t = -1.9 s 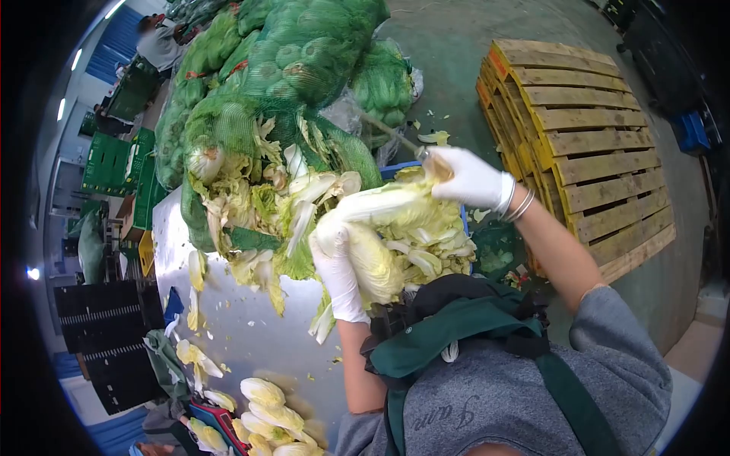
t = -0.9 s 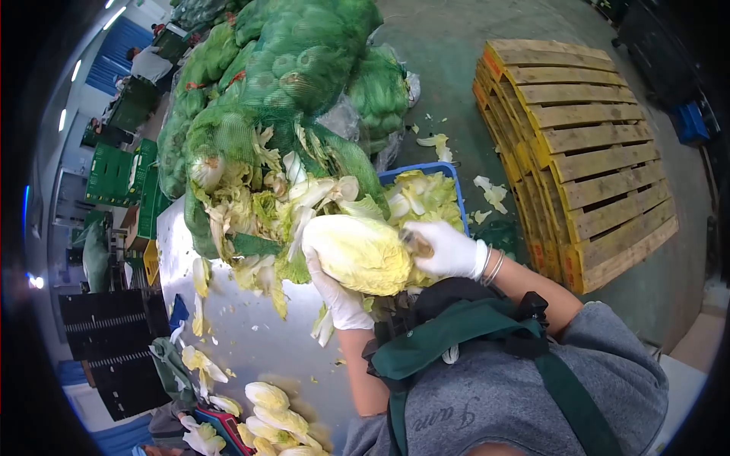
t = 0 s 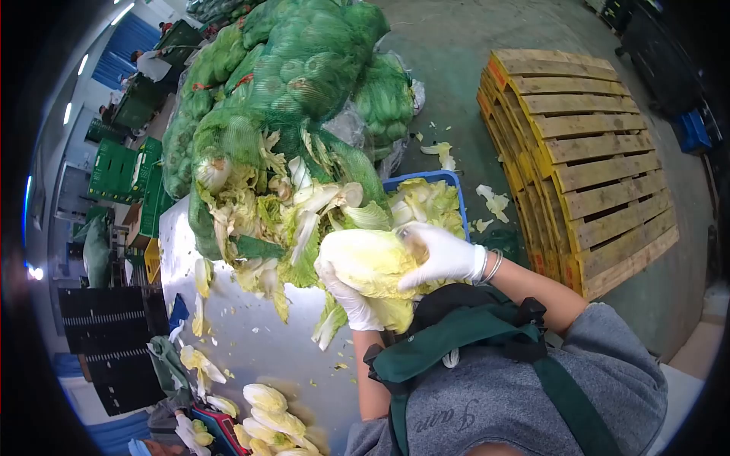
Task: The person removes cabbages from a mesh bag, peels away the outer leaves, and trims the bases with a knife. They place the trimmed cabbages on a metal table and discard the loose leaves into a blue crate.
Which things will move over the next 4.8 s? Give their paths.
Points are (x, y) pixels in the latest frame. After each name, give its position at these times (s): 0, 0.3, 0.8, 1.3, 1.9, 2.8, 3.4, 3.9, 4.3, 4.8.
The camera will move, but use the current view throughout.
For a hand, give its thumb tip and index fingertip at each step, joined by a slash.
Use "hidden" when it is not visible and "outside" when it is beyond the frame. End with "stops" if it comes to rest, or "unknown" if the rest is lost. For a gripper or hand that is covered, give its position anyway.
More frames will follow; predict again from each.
curved knife with wooden handle: (404, 236) (393, 250) (391, 224) (405, 237) (432, 174) (443, 187) (451, 197) (441, 202) (403, 225) (427, 181)
pale yellow napa cabbage: (367, 263) (381, 265) (401, 284) (386, 273) (395, 277) (428, 240) (400, 256) (387, 257) (381, 270) (389, 272)
left hand: (322, 263)/(334, 245) (337, 251)/(341, 244) (364, 247)/(396, 240) (348, 255)/(351, 244) (362, 259)/(357, 229) (380, 235)/(389, 229) (421, 283)/(384, 240) (405, 275)/(365, 239) (331, 278)/(357, 234) (336, 263)/(359, 236)
right hand: (401, 274)/(401, 240) (421, 281)/(415, 249) (420, 260)/(423, 257) (416, 286)/(419, 262) (450, 220)/(450, 198) (448, 226)/(437, 218) (435, 272)/(420, 229) (415, 268)/(434, 246) (423, 297)/(403, 254) (432, 256)/(438, 231)

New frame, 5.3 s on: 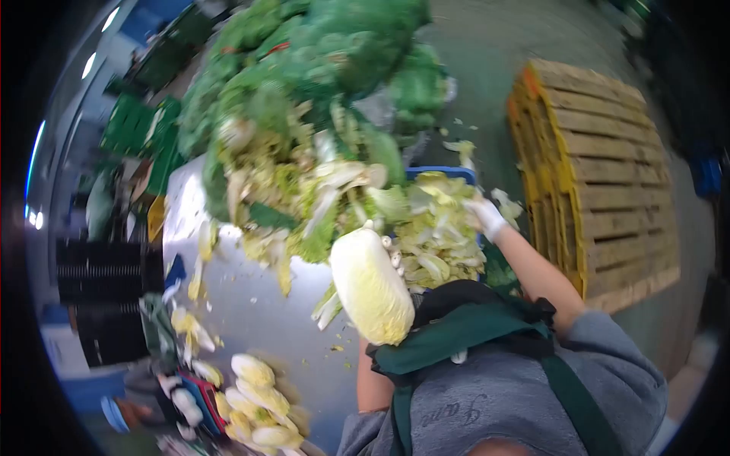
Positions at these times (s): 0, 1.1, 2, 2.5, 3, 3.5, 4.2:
curved knife with wooden handle: (476, 189) (460, 231) (429, 174) (353, 46) (261, 74) (366, 68) (385, 161)
leafy napa cabbage: hidden hidden (366, 138) (366, 138) (313, 166) (321, 169) (308, 218)
green mesh bag: (367, 142) (367, 142) (367, 142) (326, 149) (281, 186) (319, 172) (333, 183)
left hand: (343, 257)/(363, 228) (293, 194)/(285, 184) (348, 236)/(344, 225) (311, 203)/(314, 191) (291, 182)/(279, 187) (289, 172)/(281, 174) (266, 232)/(266, 221)
right hand: (464, 199)/(463, 200) (455, 258)/(463, 255) (413, 180)/(417, 180) (340, 89)/(354, 74) (258, 130)/(273, 105) (354, 116)/(367, 100) (374, 202)/(382, 192)

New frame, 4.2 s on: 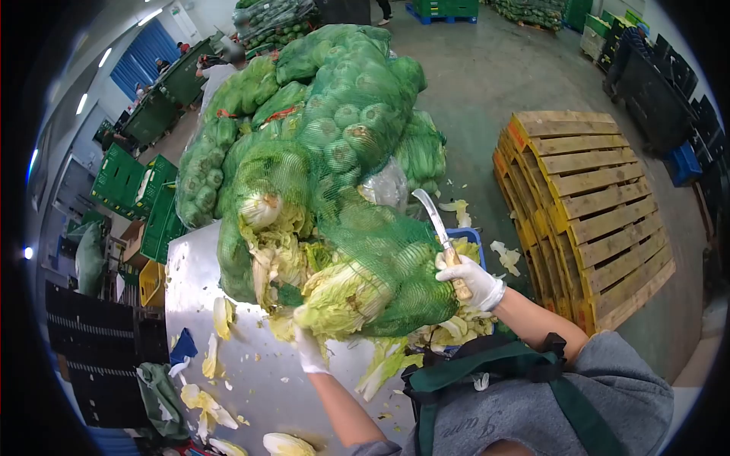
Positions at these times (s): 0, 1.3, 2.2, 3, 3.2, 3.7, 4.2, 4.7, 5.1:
curved knife with wooden handle: (445, 241) (466, 249) (472, 238) (488, 244) (467, 248) (482, 245) (494, 255) (500, 259) (505, 244)
leafy napa cabbage: (346, 296) (358, 301) (395, 301) (378, 325) (377, 344) (377, 353) stops
leafy napa cabbage: hidden hidden (434, 294) (434, 294) (434, 294) (434, 294) (435, 301) (432, 305) (405, 298)
green mesh bag: (397, 264) (399, 278) (419, 255) (415, 260) (408, 259) (423, 274) (428, 255) (423, 257) (419, 259)
left hand: (307, 313)/(303, 302) (359, 295)/(348, 285) (380, 322)/(354, 318) (361, 295)/(363, 281) (338, 349)/(327, 337) (387, 313)/(388, 305) (438, 274)/(429, 256) (414, 314)/(424, 292) (399, 304)/(381, 279)
right hand: (440, 279)/(444, 268) (455, 281)/(460, 272) (461, 267)/(465, 259) (476, 271)/(479, 264) (458, 274)/(462, 269) (475, 289)/(480, 277) (481, 304)/(489, 293) (486, 301)/(492, 290) (489, 282)/(493, 271)

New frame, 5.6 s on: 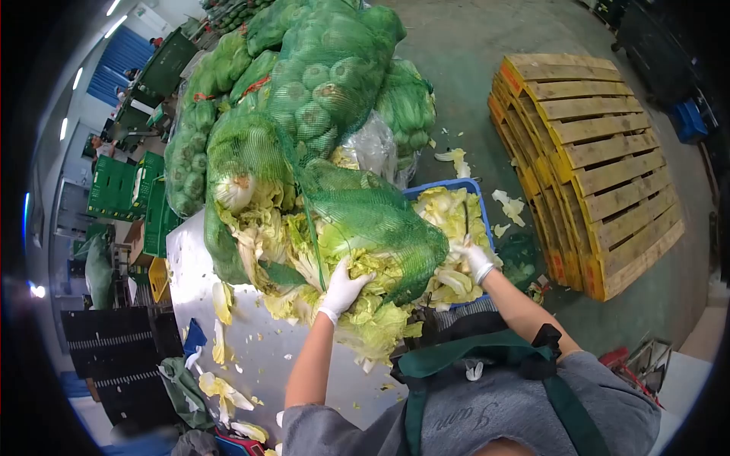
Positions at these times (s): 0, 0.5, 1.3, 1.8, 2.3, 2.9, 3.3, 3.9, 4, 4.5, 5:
curved knife with wooden handle: (467, 228) (399, 208) (462, 240) (343, 319) (411, 312) (398, 346) (383, 338) (390, 329) (391, 329) (391, 330) (417, 317)
leafy napa cabbage: (374, 326) (374, 326) (374, 326) (341, 298) (322, 289) stops
leafy napa cabbage: (379, 271) (310, 280) (317, 355) (331, 367) (381, 357) (379, 349) (379, 350) (377, 349) (372, 353) (367, 357) (349, 357)
green mesh bag: (376, 226) (356, 225) (369, 217) stops
left hand: (373, 274)/(356, 256) (322, 306)/(283, 283) (329, 370)/(304, 361) (319, 375)/(298, 365) (347, 359)/(331, 352) (405, 362)/(357, 355) (404, 360)/(358, 353) (397, 360)/(348, 350) (383, 360)/(338, 352) (366, 349)/(326, 343) (377, 368)/(328, 363)
right hand: (454, 243)/(454, 246) (388, 228)/(380, 222) (447, 253)/(454, 254) (357, 339)/(379, 330) (414, 334)/(422, 323) (417, 352)/(417, 342) (404, 344)/(406, 336) (410, 334)/(410, 326) (410, 336)/(411, 327) (411, 339)/(413, 331) (433, 327)/(436, 321)

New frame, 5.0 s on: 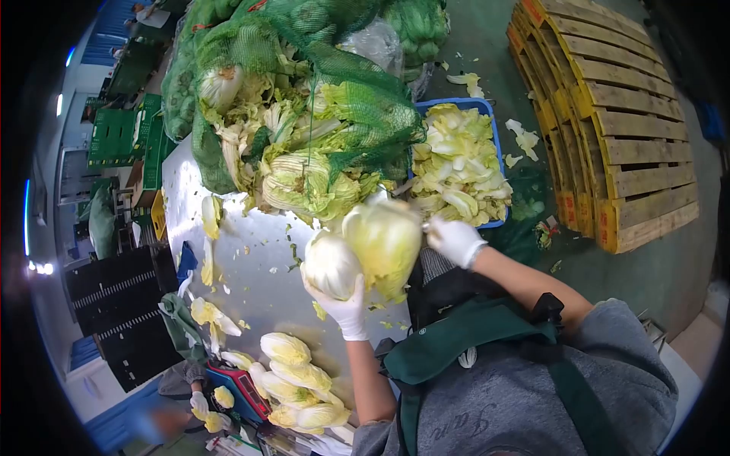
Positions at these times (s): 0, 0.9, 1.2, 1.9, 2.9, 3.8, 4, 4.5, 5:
curved knife with wooden handle: (413, 220) (459, 152) (456, 155) (482, 142) (498, 144) (483, 183) (480, 185) (424, 215) (416, 206)
leafy napa cabbage: (333, 266) (414, 218) (427, 212) (428, 216) (396, 236) (272, 363) (277, 387) stops
left hand: (361, 275)/(305, 267) (381, 214)/(386, 192) (405, 201)/(405, 178) (450, 214)/(406, 173) (399, 254)/(372, 196) (255, 374)/(257, 361) (267, 377)/(256, 386) (273, 177)/(283, 182) (290, 169)/(298, 167)
right hand: (431, 233)/(435, 228) (461, 228)/(451, 180) (466, 218)/(458, 173) (492, 179)/(495, 147) (512, 203)/(503, 165) (482, 217)/(488, 209) (484, 217)/(491, 211) (437, 243)/(440, 223) (423, 236)/(430, 221)

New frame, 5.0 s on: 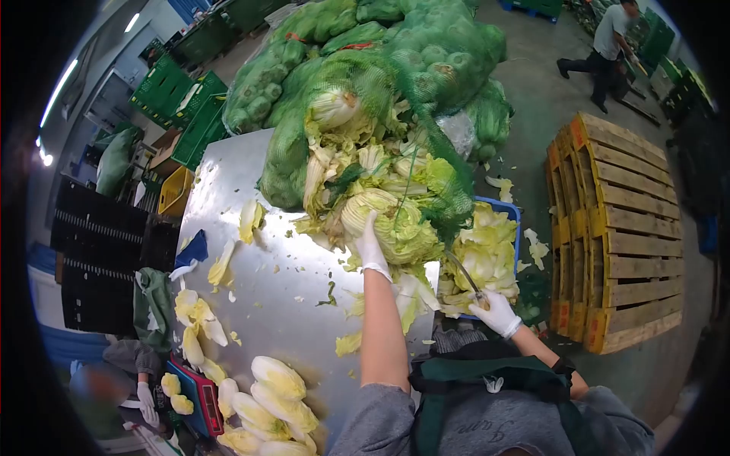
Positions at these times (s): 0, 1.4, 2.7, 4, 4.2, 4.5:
curved knife with wooden handle: (470, 280) (443, 298) (439, 282) (441, 265) (434, 263) (427, 267)
leafy napa cabbage: (388, 226) (406, 295) (378, 292) (395, 296) (397, 292) (388, 292)
left hand: (374, 213)/(372, 215) (411, 323)/(381, 276) (365, 282)/(349, 260) (368, 288)/(352, 272) (361, 280)/(334, 264) (380, 284)/(360, 265)
right hand: (470, 306)/(476, 296) (446, 324)/(453, 316) (444, 301)/(446, 297) (422, 294)/(430, 276) (419, 290)/(429, 275) (409, 300)/(420, 284)

